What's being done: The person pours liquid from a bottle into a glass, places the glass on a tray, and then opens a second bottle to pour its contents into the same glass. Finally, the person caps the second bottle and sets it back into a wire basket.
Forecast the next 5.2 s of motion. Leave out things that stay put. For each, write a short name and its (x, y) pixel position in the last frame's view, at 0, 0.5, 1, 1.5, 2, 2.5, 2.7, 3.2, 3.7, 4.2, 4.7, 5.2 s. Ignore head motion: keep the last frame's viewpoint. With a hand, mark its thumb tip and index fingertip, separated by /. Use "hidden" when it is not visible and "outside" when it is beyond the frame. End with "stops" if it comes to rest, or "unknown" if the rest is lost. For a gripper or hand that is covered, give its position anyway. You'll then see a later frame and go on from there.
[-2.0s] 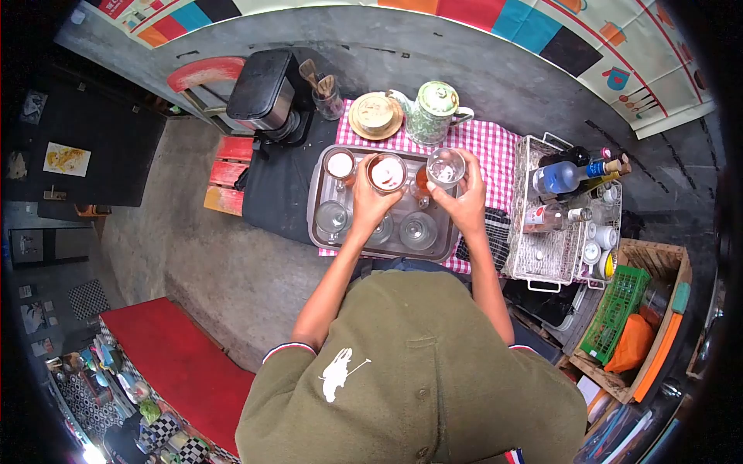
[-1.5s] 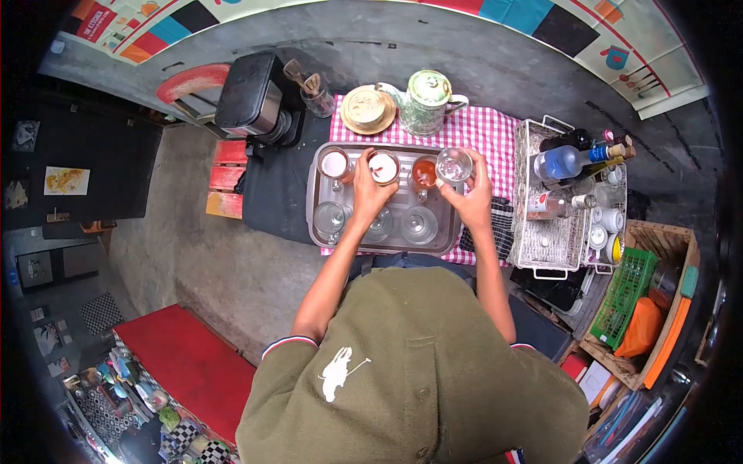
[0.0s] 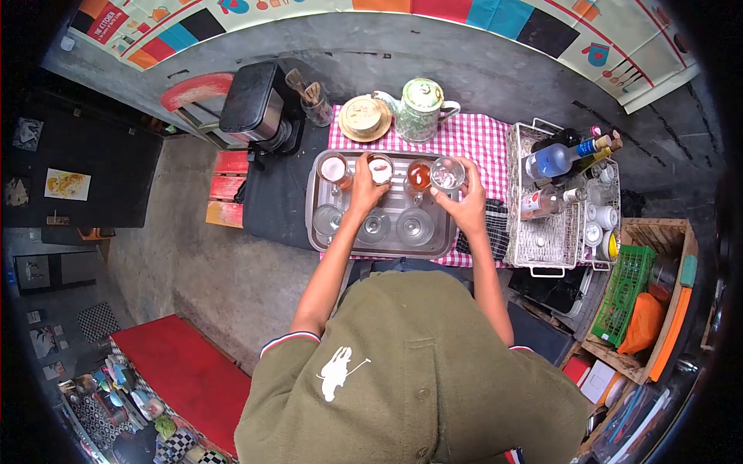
glass mug of amber drink: (419, 176) (419, 176) (418, 178) (421, 176) (420, 176) (441, 176) (454, 180) (464, 188) (460, 196) (458, 199) (459, 201) (451, 195)
small clear glass: (447, 175) (448, 185) (458, 200) (476, 193) (488, 181) (495, 177) (501, 176) (506, 183) (494, 195) (491, 202) (479, 182) (495, 172)
left hand: (391, 184)/(370, 152) (395, 203)/(375, 169) (421, 202)/(403, 167) (433, 193)/(406, 159) (436, 187)/(411, 163) (458, 189)/(431, 158) (478, 193)/(446, 159) (487, 203)/(455, 168) (498, 213)/(459, 175) (490, 219)/(455, 180) (482, 214)/(454, 180) (473, 209)/(441, 177)
right hand: (435, 191)/(454, 159) (434, 200)/(455, 168) (440, 212)/(466, 185) (462, 205)/(481, 176) (479, 196)/(491, 165) (489, 196)/(496, 159) (496, 198)/(501, 156) (502, 203)/(507, 163) (495, 217)/(492, 173) (491, 222)/(485, 181) (476, 194)/(485, 163) (488, 191)/(488, 157)

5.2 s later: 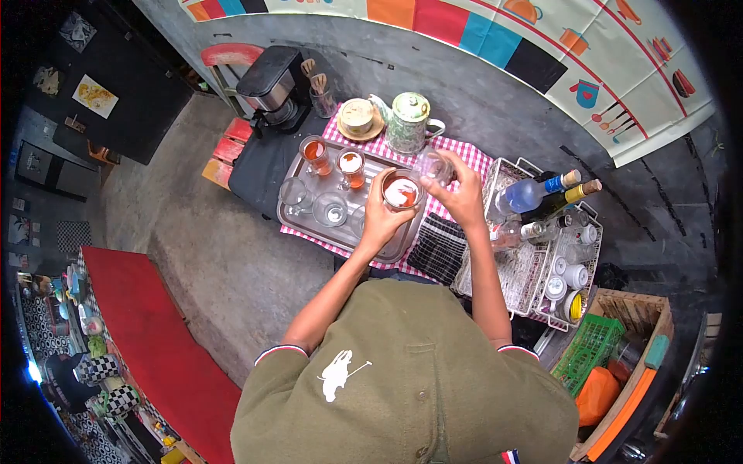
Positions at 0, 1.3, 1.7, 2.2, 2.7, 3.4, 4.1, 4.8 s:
glass mug of amber drink: (401, 193) (389, 179) stops
small clear glass: (434, 168) (445, 196) (445, 198) (440, 209) (402, 243) (427, 282) (471, 276) (385, 194)
left hand: (416, 209)/(393, 171) (403, 188)/(384, 161) (401, 188)/(384, 160) (404, 199)/(372, 166) (409, 260)/(398, 225) (430, 300)/(427, 267) (469, 291)/(471, 262) (381, 212)/(373, 178)
right hand: (420, 182)/(434, 156) (443, 198)/(443, 187) (441, 201)/(442, 190) (435, 213)/(438, 198) (391, 260)/(411, 231) (415, 298)/(440, 274) (465, 290)/(480, 263) (379, 210)/(394, 181)

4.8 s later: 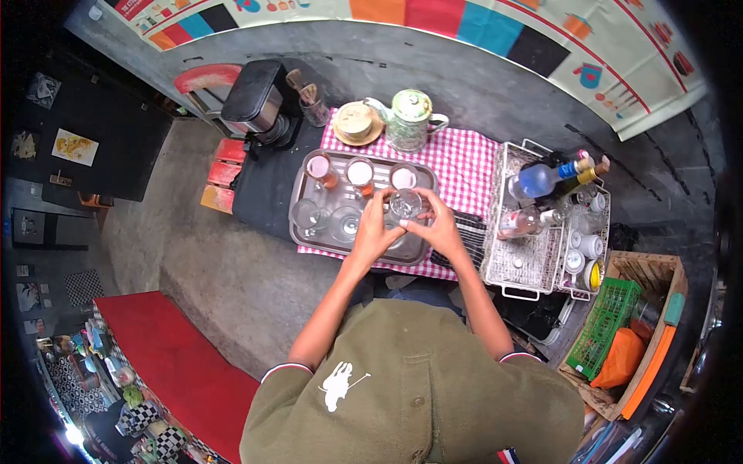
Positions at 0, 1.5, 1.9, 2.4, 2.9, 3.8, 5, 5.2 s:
small clear glass: (405, 205) (351, 115) stops
white bottle cap: (519, 262) (519, 262) (519, 262) (519, 262) (519, 262) (519, 262) (558, 233) (578, 217)
left hand: (404, 225)/(391, 192) (349, 126)/(344, 102) (345, 129)/(332, 104) (400, 279)/(401, 263) (420, 303)/(412, 292) (531, 275)/(527, 258) (542, 228)/(547, 210) (547, 230)/(552, 212)
right hand: (403, 225)/(412, 191) (346, 131)/(365, 112) (357, 138)/(369, 123) (416, 244)/(415, 237) (460, 324)/(460, 323) (530, 309)/(523, 315) (555, 236)/(555, 228) (576, 223)/(579, 213)

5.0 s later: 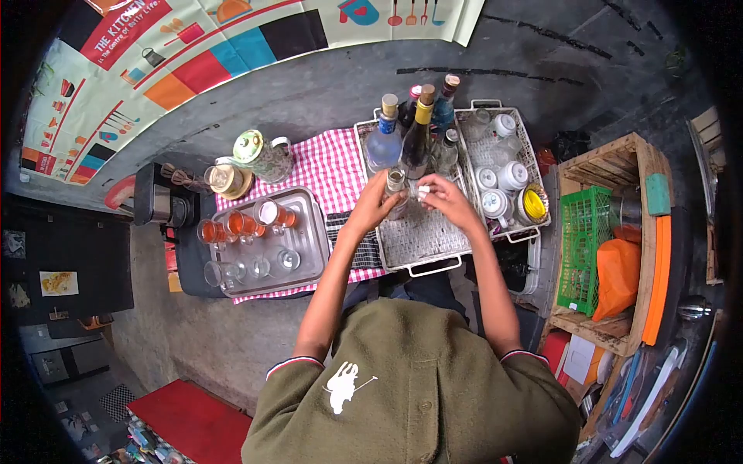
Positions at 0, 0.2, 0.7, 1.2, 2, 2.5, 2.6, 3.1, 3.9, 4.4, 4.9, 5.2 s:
white bottle cap: (424, 190) (415, 166) (397, 174) stops
right hand: (419, 196)/(419, 187) (414, 175)/(417, 161) (400, 184)/(397, 165) (404, 183)/(397, 165) (403, 182)/(394, 156) (397, 177)/(394, 156) (411, 188)/(392, 168) (407, 190)/(391, 166) (399, 185)/(388, 166) (392, 182)/(402, 162) (384, 176)/(404, 170) (389, 184)/(406, 169)

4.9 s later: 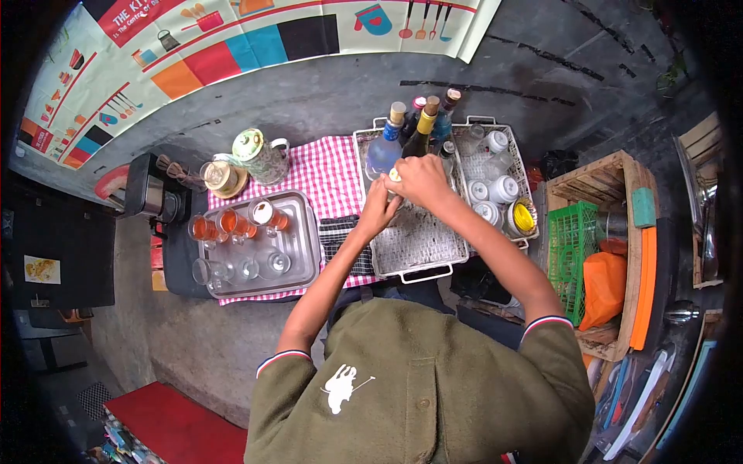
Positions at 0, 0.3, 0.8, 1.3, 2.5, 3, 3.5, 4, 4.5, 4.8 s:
clear bottle with red label: (394, 202) (395, 204) (397, 199) (400, 201) (417, 178) (377, 128) (362, 59) (373, 90) (372, 113) (376, 124)
white bottle cap: (396, 175) (398, 178) (400, 175) (407, 178) (433, 106) (398, 54) (370, 10) (378, 55) (377, 80) (379, 99)
left hand: (401, 199)/(394, 181) (404, 200)/(402, 181) (405, 197)/(398, 177) (411, 198)/(406, 179) (439, 203)/(396, 149) (403, 161)/(358, 102) (387, 86)/(350, 41) (390, 94)/(373, 75) (383, 108)/(377, 95) (383, 123)/(381, 114)
right hand: (384, 180)/(404, 176) (390, 188)/(406, 175) (387, 181)/(410, 178) (412, 188)/(400, 168) (421, 104)/(420, 110) (388, 65)/(387, 59) (354, 25)/(364, 8) (370, 62)/(379, 50) (371, 88)/(380, 76) (378, 106)/(382, 93)

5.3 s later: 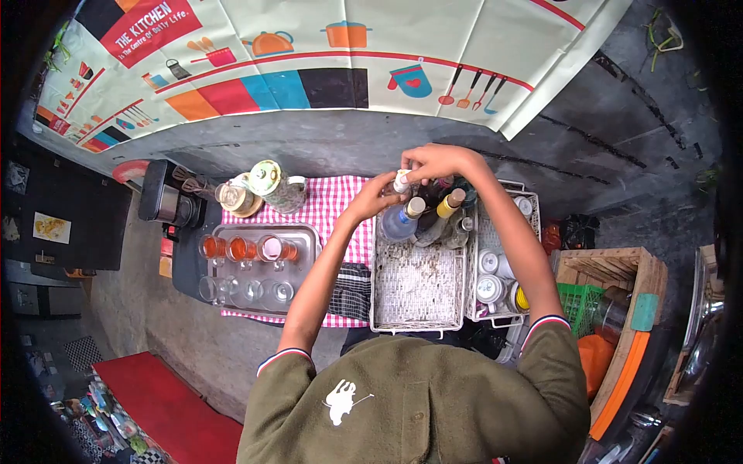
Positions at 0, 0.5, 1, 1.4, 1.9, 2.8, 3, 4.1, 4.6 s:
dark bottle with pink cap: (427, 193) (427, 193) (427, 193) (427, 193) (427, 193) (438, 181) (438, 181) (456, 162) (474, 127)
left hand: (403, 199)/(404, 177) (404, 199)/(408, 179) (408, 198)/(411, 183) (408, 193)/(406, 173) (410, 181)/(405, 149) (432, 180)/(438, 162) (428, 182)/(433, 167) (463, 174)/(462, 140) (479, 143)/(476, 113)
right hand: (404, 184)/(408, 171) (410, 188)/(401, 175) (417, 183)/(409, 172) (446, 172)/(440, 162) (465, 194)/(461, 169) (441, 192)/(446, 177) (441, 190)/(446, 175) (468, 150)/(477, 136) (478, 126)/(491, 96)

